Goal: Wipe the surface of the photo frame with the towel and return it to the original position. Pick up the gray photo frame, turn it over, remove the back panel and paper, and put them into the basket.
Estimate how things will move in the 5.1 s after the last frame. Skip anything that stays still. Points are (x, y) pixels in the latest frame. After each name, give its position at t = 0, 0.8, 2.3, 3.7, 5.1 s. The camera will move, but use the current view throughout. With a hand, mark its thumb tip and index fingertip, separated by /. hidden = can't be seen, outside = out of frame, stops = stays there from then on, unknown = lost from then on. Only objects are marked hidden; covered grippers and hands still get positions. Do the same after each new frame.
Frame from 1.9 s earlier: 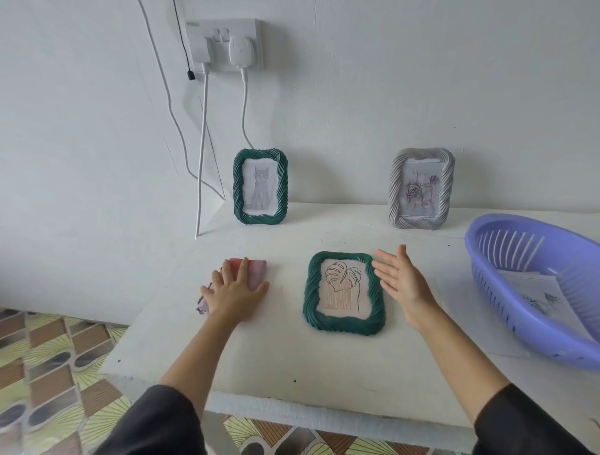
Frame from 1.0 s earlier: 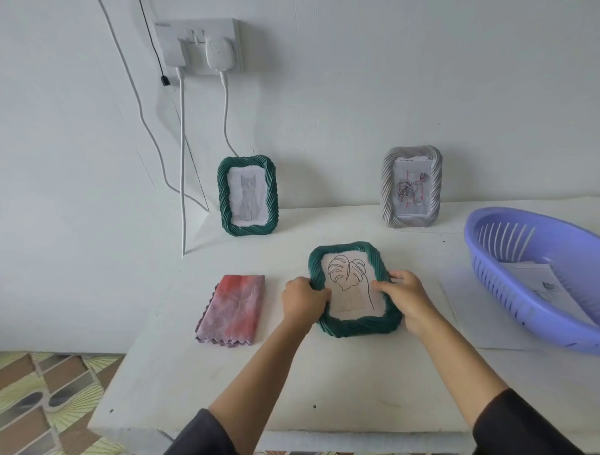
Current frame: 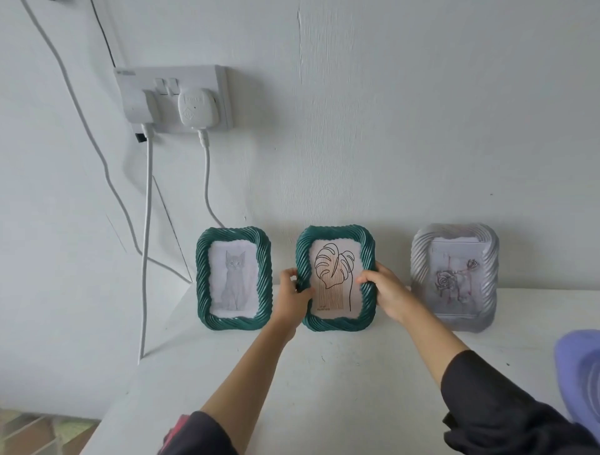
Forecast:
gray photo frame: (455, 277) (455, 277) (455, 277) (453, 278) (414, 344)
white paper with flower drawing: (455, 277) (455, 277) (455, 277) (453, 278) (412, 341)
left hand: (308, 289)/(301, 272) (313, 303)/(302, 280) (312, 311)/(300, 284) (434, 314)/(414, 275) (373, 363)/(387, 350)
right hand: (357, 281)/(362, 275) (357, 283)/(356, 270) (356, 291)/(354, 275) (526, 280)/(527, 259) (489, 362)/(475, 330)

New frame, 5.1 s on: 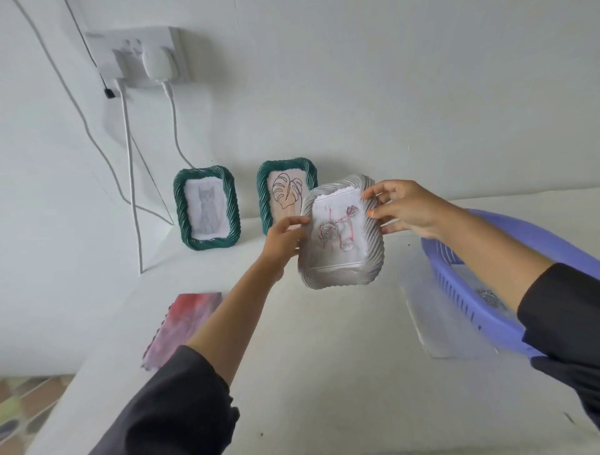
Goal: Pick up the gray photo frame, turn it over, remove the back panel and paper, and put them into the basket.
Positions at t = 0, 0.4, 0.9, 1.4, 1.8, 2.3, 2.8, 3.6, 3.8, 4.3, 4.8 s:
gray photo frame: (340, 233) (345, 281) (321, 314) (323, 318) (323, 320) (322, 320) (321, 317) (322, 322) (322, 322) (323, 317) (324, 317)
brown cardboard back panel: hidden (364, 275) (320, 313) (323, 318) (322, 320) (321, 320) (321, 314) (322, 318) (322, 318) (322, 313) (323, 308)
left hand: (305, 236)/(311, 223) (296, 243)/(299, 243) (285, 290)/(289, 280) (284, 278)/(285, 270) (289, 278)/(288, 277) (288, 273)/(288, 274) (297, 320)/(292, 321) (302, 370)/(300, 360) (303, 372)/(304, 368) (294, 314)/(290, 310) (297, 301)/(294, 299)
right hand: (367, 216)/(359, 198) (325, 243)/(319, 227) (310, 310)/(312, 295) (327, 292)/(324, 284) (340, 274)/(335, 274) (336, 273)/(340, 277) (350, 324)/(346, 319) (355, 372)/(354, 356) (356, 370)/(354, 359) (350, 311)/(345, 300) (352, 313)/(348, 300)

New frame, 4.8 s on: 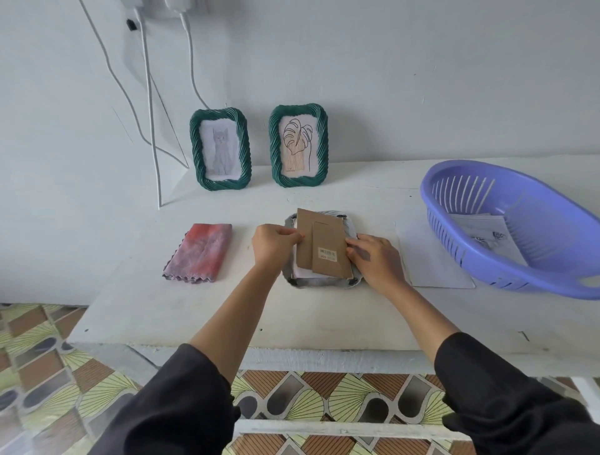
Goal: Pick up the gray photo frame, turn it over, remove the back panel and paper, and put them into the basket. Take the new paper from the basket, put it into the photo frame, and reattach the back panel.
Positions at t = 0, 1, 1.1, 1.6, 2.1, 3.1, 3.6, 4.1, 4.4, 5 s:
brown cardboard back panel: (322, 244) (260, 248) (260, 251) (254, 252) stops
white paper with flower drawing: hidden (320, 248) (320, 248) (321, 248) (321, 230) (428, 250) (429, 259) stops
white paper with dark sketch: (487, 238) (487, 238) (487, 238) (487, 238) (487, 238) (483, 241) (481, 243) (507, 231) (426, 171) (323, 245)
left hand: (299, 233)/(297, 232) (235, 242)/(241, 235) (240, 246)/(248, 247) (303, 247)/(289, 245) (294, 224)/(293, 226) (414, 250)/(408, 240) (445, 211)/(439, 198) (441, 196)/(429, 188) (436, 173)/(439, 192) (305, 230)/(296, 220)
right hand: (348, 247)/(346, 238) (343, 252)/(341, 238) (343, 252)/(341, 238) (343, 252)/(342, 238) (361, 232)/(361, 215) (451, 240)/(449, 208) (483, 260)/(512, 250) (544, 223)/(541, 217) (445, 190)/(450, 204) (349, 238)/(348, 227)

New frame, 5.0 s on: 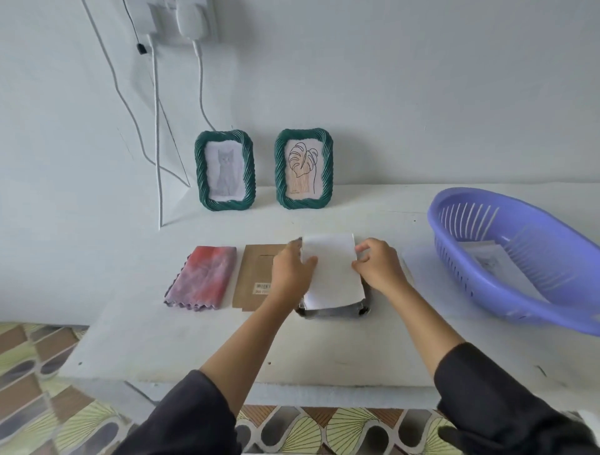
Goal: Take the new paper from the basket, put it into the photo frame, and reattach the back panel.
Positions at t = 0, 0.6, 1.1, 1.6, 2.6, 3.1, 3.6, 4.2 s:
brown cardboard back panel: (260, 277) (260, 277) (260, 277) (265, 278) (332, 268) (333, 272) (332, 274) (330, 276)
white paper with dark sketch: (332, 271) (330, 275) (331, 276) (331, 275) (332, 303) (332, 303) hidden hidden
left hand: (313, 256)/(303, 245) (309, 269)/(301, 254) (303, 257)/(296, 246) (271, 273)/(246, 254) (326, 262)/(313, 250) (323, 262)/(313, 253) (325, 262)/(304, 263) (312, 264)/(294, 274)
right hand: (358, 264)/(356, 252) (341, 279)/(343, 263) (342, 280)/(345, 265) (342, 279)/(345, 264) (351, 265)/(348, 256) (353, 265)/(349, 256) (353, 264)/(347, 257) (362, 263)/(363, 261)

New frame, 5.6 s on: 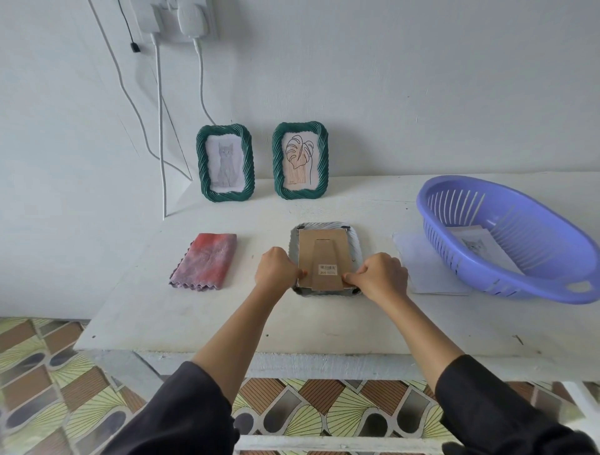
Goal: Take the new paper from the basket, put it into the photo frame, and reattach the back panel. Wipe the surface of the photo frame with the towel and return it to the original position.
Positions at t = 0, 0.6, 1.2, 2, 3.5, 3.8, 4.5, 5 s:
gray photo frame: (326, 259) (326, 258) (324, 259) (328, 262) (334, 241) (298, 246) (320, 264) (320, 265)
brown cardboard back panel: (325, 259) (326, 259) (325, 259) (328, 262) (334, 241) hidden hidden hidden
white paper with dark sketch: hidden hidden hidden hidden hidden (302, 245) (320, 262) (321, 262)
left hand: (303, 272)/(292, 273) (307, 293)/(308, 282) (307, 281)/(303, 283) (300, 226)/(302, 222) (313, 198)/(315, 197) (290, 205)/(279, 196) (288, 245)/(290, 238) (238, 247)/(206, 237)
right hand: (343, 272)/(355, 279) (350, 290)/(349, 282) (352, 282)/(365, 290) (343, 229)/(343, 225) (332, 197)/(330, 192) (320, 218)/(311, 214) (344, 254)/(348, 236) (345, 254)/(349, 237)

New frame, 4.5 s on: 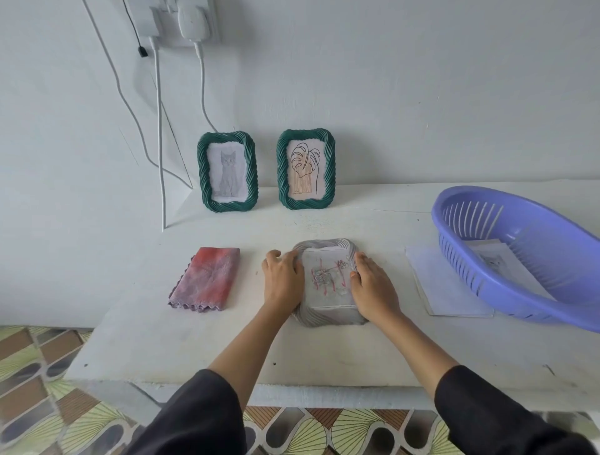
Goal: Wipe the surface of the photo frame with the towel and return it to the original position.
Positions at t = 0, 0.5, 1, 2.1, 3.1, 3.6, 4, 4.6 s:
white paper with dark sketch: (329, 279) (329, 278) (328, 278) (324, 278) (324, 267) (325, 267) (331, 283) (329, 279)
pink and purple towel: (205, 279) (211, 278) (277, 258) (346, 287) (334, 283) (331, 279) (338, 255) (353, 263)
left hand: (294, 261)/(296, 252) (241, 262)/(207, 251) (289, 217)/(279, 233) (296, 260)/(298, 243) stops
right hand: (355, 270)/(358, 251) (355, 271)/(359, 252) (315, 247)/(332, 224) (359, 290)/(329, 277) (338, 288)/(311, 282) (334, 284)/(307, 279) (342, 262)/(314, 251) (366, 266)/(345, 257)

